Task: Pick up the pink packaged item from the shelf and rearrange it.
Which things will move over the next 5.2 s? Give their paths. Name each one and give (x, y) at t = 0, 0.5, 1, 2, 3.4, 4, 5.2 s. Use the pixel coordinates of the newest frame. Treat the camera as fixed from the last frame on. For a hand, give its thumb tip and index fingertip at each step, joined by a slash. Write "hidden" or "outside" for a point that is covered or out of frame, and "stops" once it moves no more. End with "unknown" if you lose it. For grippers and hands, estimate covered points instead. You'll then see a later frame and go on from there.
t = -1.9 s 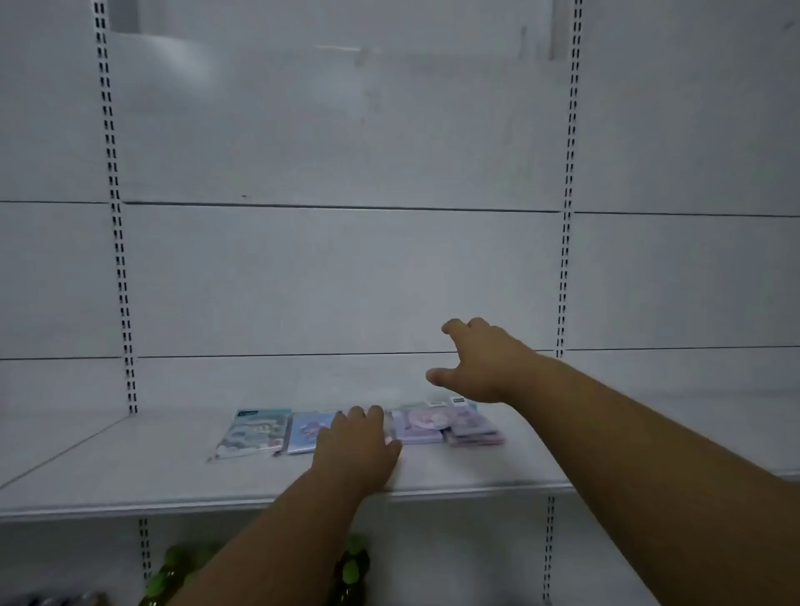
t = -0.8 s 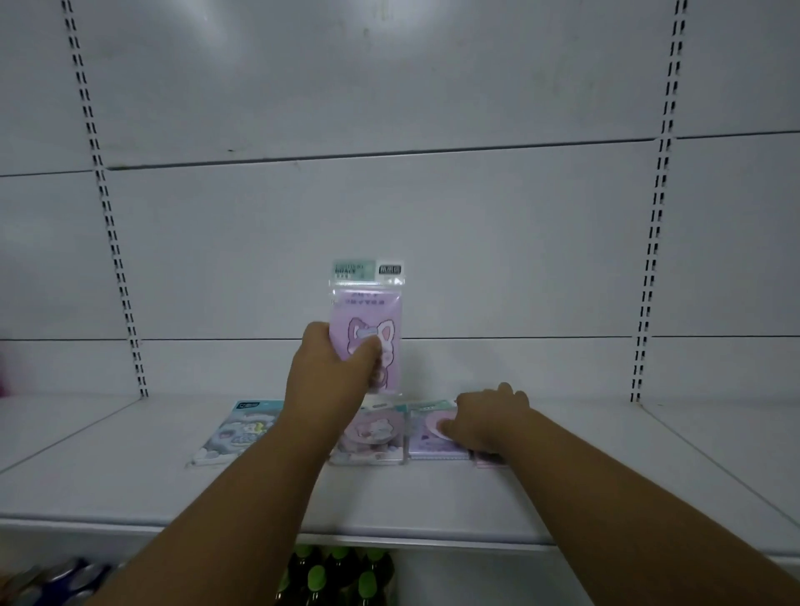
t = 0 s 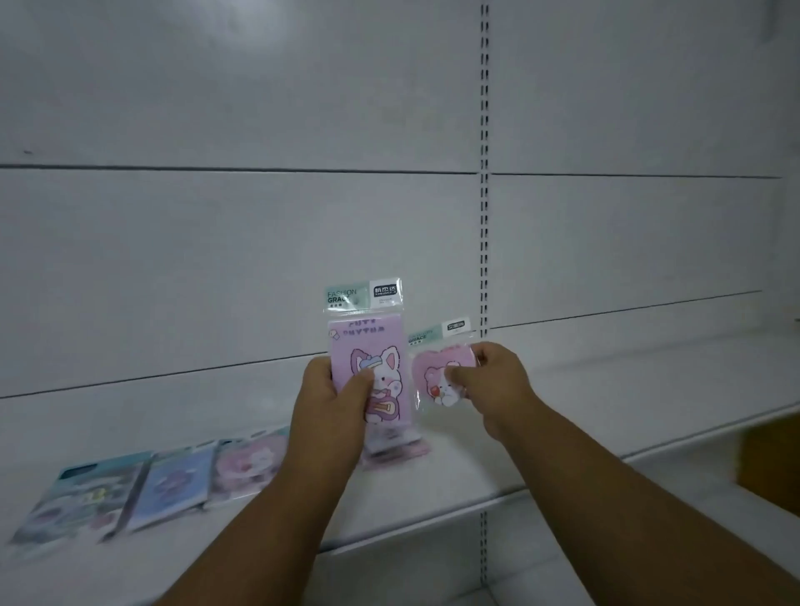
purple bunny notepad pack: (370, 355) (614, 342) (604, 364) hidden hidden hidden hidden
round pink memo pack: (442, 367) (696, 335) (683, 310) (700, 332) hidden hidden hidden
blue unicorn notebook pack: (81, 502) (81, 502) (81, 502) (81, 502) (81, 502) (81, 502) outside
left hand: (362, 370)/(359, 364) (624, 353)/(626, 354) (605, 362)/(606, 369) (656, 315)/(660, 326) (523, 433)/(499, 433) (252, 475)/(224, 474) outside
right hand: (449, 374)/(454, 364) (694, 341)/(704, 331) (679, 318)/(689, 310) (699, 334)/(701, 331) (554, 355)/(531, 323) (293, 383)/(295, 353) (147, 490)/(182, 471)

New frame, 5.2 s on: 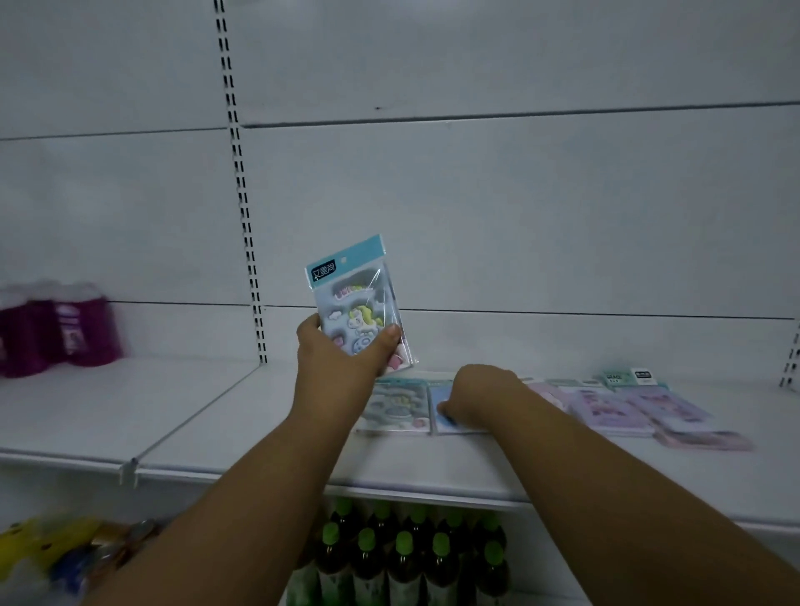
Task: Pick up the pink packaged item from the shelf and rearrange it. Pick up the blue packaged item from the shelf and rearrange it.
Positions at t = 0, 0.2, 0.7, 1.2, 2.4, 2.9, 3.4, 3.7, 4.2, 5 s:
blue unicorn notebook pack: (358, 307) (357, 314) (485, 333) outside outside outside outside outside outside outside
blue cartoon girl notepad pack: (445, 407) (447, 404) (603, 301) outside outside outside outside stops
left hand: (394, 325)/(340, 316) (388, 334)/(336, 320) (494, 353)/(450, 329) outside outside outside outside outside outside outside
right hand: (444, 405)/(462, 396) (443, 398)/(466, 385) (620, 302)/(620, 301) outside outside outside outside outside outside outside

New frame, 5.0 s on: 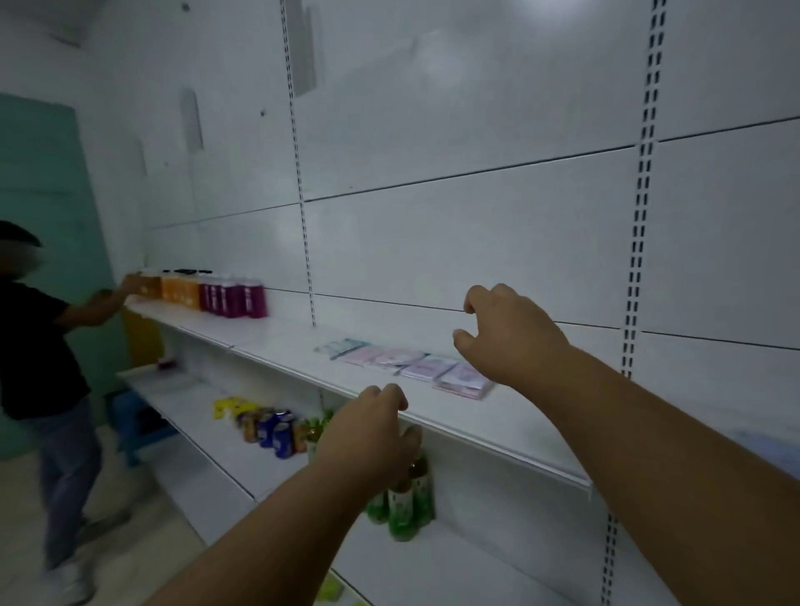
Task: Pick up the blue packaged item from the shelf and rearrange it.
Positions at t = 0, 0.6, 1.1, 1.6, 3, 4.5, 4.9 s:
blue unicorn notebook pack with barcode: (340, 347) (340, 347) (347, 348) (354, 349) (397, 326) outside outside
round pink memo pack: (398, 357) (398, 357) (398, 357) (398, 357) (438, 337) outside outside
left hand: (420, 420)/(409, 394) (355, 346)/(350, 338) (341, 342)/(341, 336) (342, 352)/(335, 336) (369, 320)/(372, 311) outside outside
right hand: (457, 324)/(469, 306) (368, 297)/(380, 289) (362, 313)/(375, 308) (366, 324)/(380, 321) (439, 343)/(445, 333) outside outside

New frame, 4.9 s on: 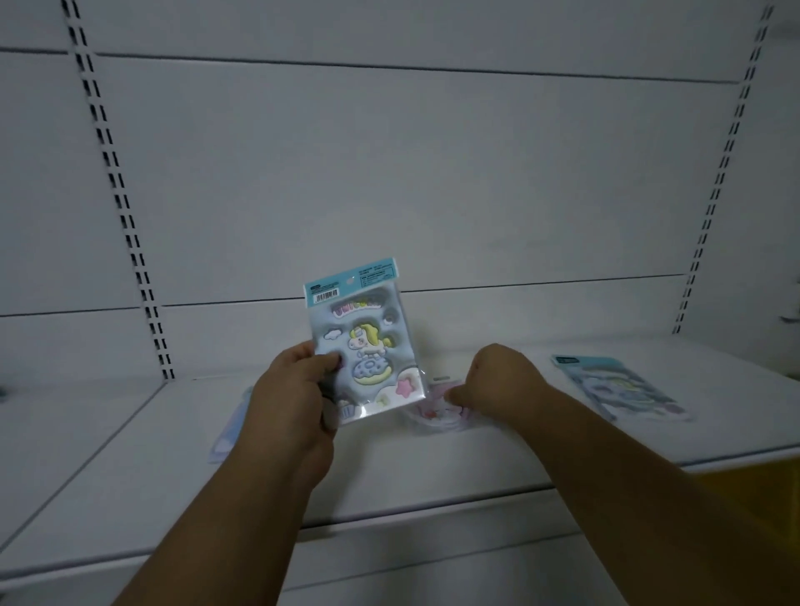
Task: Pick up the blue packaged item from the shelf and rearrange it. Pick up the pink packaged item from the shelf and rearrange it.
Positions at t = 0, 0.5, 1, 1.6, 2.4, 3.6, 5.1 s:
blue unicorn notebook pack with barcode: (364, 341) (480, 355) (648, 373) hidden hidden hidden (607, 393)
round pink memo pack: (439, 404) (426, 403) (414, 403) stops
left hand: (344, 357)/(346, 344) (451, 363)/(446, 349) (616, 371)/(594, 376) (526, 364)/(498, 357) outside outside outside
right hand: (451, 396)/(475, 394) (513, 293)/(512, 306) (641, 326)/(651, 338) (499, 294)/(503, 275) outside outside outside

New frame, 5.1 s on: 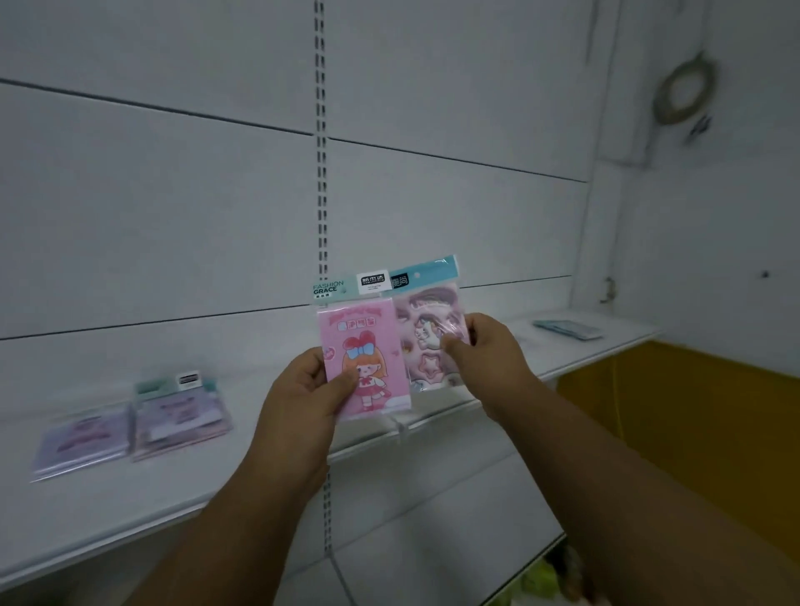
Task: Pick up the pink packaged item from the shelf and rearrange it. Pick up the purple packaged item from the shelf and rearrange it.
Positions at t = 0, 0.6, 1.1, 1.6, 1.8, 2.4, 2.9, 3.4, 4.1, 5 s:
pink cartoon girl notepad pack: (362, 347) (443, 318) (439, 354) stops
pink unicorn notebook pack: (429, 327) (511, 292) (489, 295) (488, 298) (515, 302) (591, 300) (578, 323) (568, 323) stops
purple cartoon notepad pack: (84, 441) (84, 441) (84, 441) (84, 441) (84, 441) (84, 441) (84, 441) (84, 441) (84, 441) (56, 407)
left hand: (351, 372)/(356, 357) (443, 325)/(434, 316) (446, 356)/(425, 360) (434, 298)/(435, 304) (467, 285)/(468, 288) (554, 288)/(553, 291) (534, 311)/(526, 306) (477, 322)/(464, 316) (144, 445)/(114, 439) (30, 409)/(27, 406)
right hand: (444, 335)/(442, 336) (521, 298)/(520, 301) (498, 299)/(493, 301) (494, 299)/(492, 302) (521, 301)/(520, 302) (599, 299)/(603, 305) (574, 311)/(577, 305) (478, 275)/(475, 256) (128, 336)/(140, 303) (133, 383)/(164, 362)

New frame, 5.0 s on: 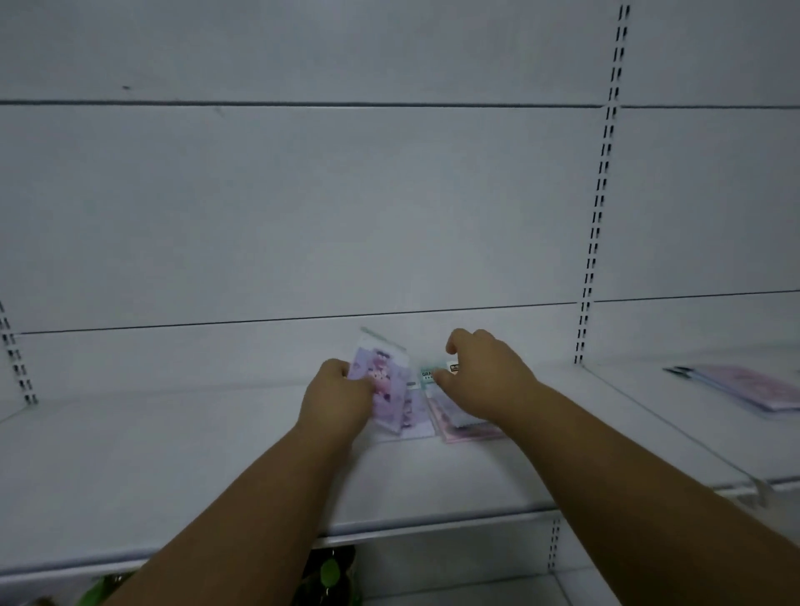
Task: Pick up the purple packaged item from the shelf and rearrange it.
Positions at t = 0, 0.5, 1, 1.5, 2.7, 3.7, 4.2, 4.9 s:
purple cartoon notepad pack: (381, 381) (373, 341) (500, 343) (729, 334) (708, 373) (715, 373) stops
purple cartoon notepad pack: (452, 406) (449, 383) (589, 318) outside outside hidden hidden hidden
purple cartoon girl notepad pack: (414, 419) (414, 419) (414, 419) (414, 419) (414, 419) (414, 419) (408, 407) (380, 354)
pink unicorn notebook pack: (470, 434) (470, 434) (470, 434) (470, 434) (470, 434) (470, 434) (470, 434) (449, 404)
left hand: (366, 380)/(363, 377) (350, 353)/(352, 351) (485, 362)/(491, 355) (755, 353)/(760, 347) (755, 372)/(753, 377) (538, 381)/(517, 376) (406, 409)/(383, 415) (366, 361)/(357, 339)
right hand: (435, 370)/(453, 352) (458, 398)/(479, 377) (614, 340)/(614, 335) outside (727, 328)/(734, 335) (568, 326)/(561, 306) (451, 356)/(459, 335) (438, 413)/(457, 393)

